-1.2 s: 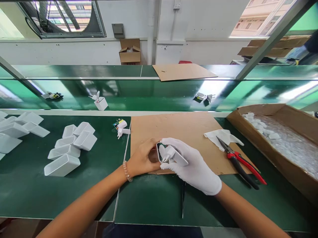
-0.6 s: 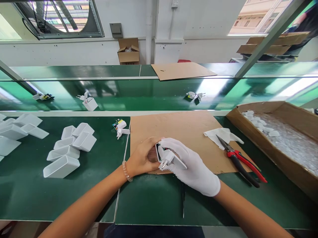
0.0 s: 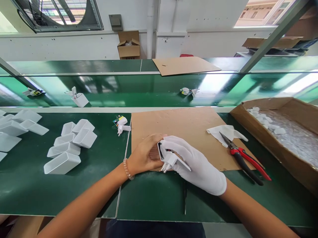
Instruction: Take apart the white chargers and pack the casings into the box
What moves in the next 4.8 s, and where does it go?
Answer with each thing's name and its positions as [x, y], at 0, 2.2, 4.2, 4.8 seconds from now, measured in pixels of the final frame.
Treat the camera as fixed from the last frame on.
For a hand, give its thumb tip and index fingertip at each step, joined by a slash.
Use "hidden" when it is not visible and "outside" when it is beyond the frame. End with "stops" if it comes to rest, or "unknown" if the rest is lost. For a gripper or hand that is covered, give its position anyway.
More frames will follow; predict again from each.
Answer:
white charger with plug cap: [171, 157] [259, 202] [176, 161] [174, 162]
left hand: [169, 163]/[170, 138] [159, 143]/[161, 145] [178, 179]/[178, 142] [180, 169]/[178, 144]
right hand: [170, 158]/[163, 148] [233, 202]/[227, 192] [178, 151]/[166, 149] [176, 154]/[164, 153]

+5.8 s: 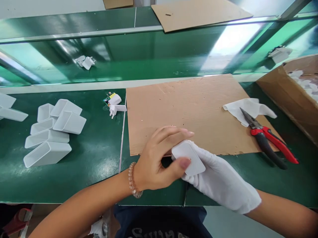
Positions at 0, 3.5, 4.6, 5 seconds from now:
white charger with plug cap: [188, 159] [136, 51] stops
white charger casing: [67, 107] [153, 122] [164, 143] [164, 146]
circuit board with white plug cap: hidden [188, 133] [178, 151] [174, 159]
left hand: [189, 156]/[199, 137] [163, 126]/[152, 114] [175, 148]/[173, 130] [179, 154]/[177, 133]

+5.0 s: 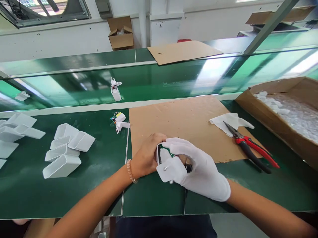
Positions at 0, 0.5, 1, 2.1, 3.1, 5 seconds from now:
white charger casing: [162, 154] [163, 154] [163, 164] [167, 161] [166, 152] [163, 163]
circuit board with white plug cap: [170, 164] [169, 163] [173, 184] hidden [177, 140] hidden
left hand: [175, 161]/[171, 142] [174, 161]/[174, 142] [171, 165]/[174, 150] [180, 170]/[178, 150] [179, 168]/[167, 139] [176, 170]/[170, 146]
right hand: [167, 166]/[169, 150] [166, 165]/[167, 150] [173, 176]/[168, 169] unknown

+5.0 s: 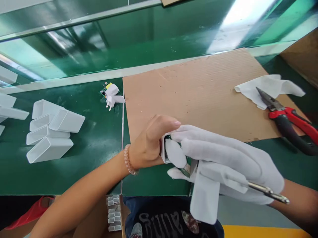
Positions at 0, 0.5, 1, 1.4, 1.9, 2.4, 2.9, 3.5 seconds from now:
white charger casing: [167, 149] [164, 153] [178, 138] hidden hidden outside outside [315, 204]
circuit board with white plug cap: hidden hidden [185, 123] hidden hidden outside [295, 182] [287, 196]
black tweezers: [190, 178] [190, 178] [190, 178] [190, 178] [190, 178] [190, 178] [186, 131] [151, 118]
left hand: [184, 155]/[179, 127] [182, 155]/[185, 132] [195, 159]/[176, 105] [175, 118]/[179, 124] [175, 126]/[178, 121] [213, 213]/[209, 182] [179, 155]/[193, 153] [179, 146]/[190, 147]

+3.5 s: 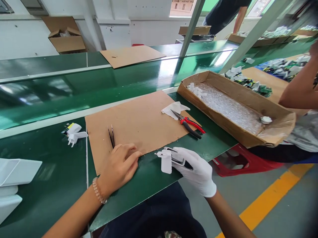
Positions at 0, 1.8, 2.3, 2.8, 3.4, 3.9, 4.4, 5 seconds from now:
white charger casing: [176, 158] hidden [113, 96] [100, 97] [36, 107] stops
circuit board with white plug cap: [166, 159] hidden [107, 91] [94, 87] [24, 105] stops
white charger casing: [17, 172] [17, 172] [17, 172] [18, 167] [41, 166] [40, 153] [122, 148] [124, 156]
circuit board with white plug cap: [74, 134] [74, 134] [74, 134] [74, 134] [74, 134] [72, 132] [93, 141] [134, 157]
left hand: [135, 157]/[140, 155] [97, 141]/[96, 133] [43, 162]/[24, 155] [19, 176]/[18, 164] [60, 166]/[41, 155] [49, 163]/[46, 142] [133, 164]/[125, 134] [135, 160]/[127, 144]

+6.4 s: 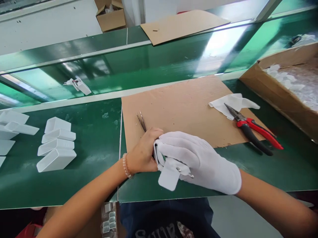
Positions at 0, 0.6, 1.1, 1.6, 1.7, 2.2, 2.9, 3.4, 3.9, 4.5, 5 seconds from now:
white charger casing: [159, 153] [175, 165] [183, 179] [191, 170] [193, 168] [195, 169] [195, 174] [193, 175] [201, 169] [196, 168] [189, 159]
circuit board with white plug cap: [169, 168] [181, 153] [179, 169] [182, 161] [182, 160] [183, 173] [184, 177] [179, 175] [197, 152] [187, 152] [174, 161]
left hand: [173, 165]/[169, 139] [189, 196]/[184, 155] [178, 184]/[184, 167] [158, 157]/[164, 137] [177, 179]/[179, 144] [182, 173]/[190, 162] [181, 175]/[189, 165] [176, 192]/[184, 144] [189, 213]/[192, 157] [188, 200]/[188, 154] [185, 193]/[185, 151]
right hand: [167, 158]/[159, 154] [178, 172]/[171, 160] [178, 176]/[169, 165] unknown

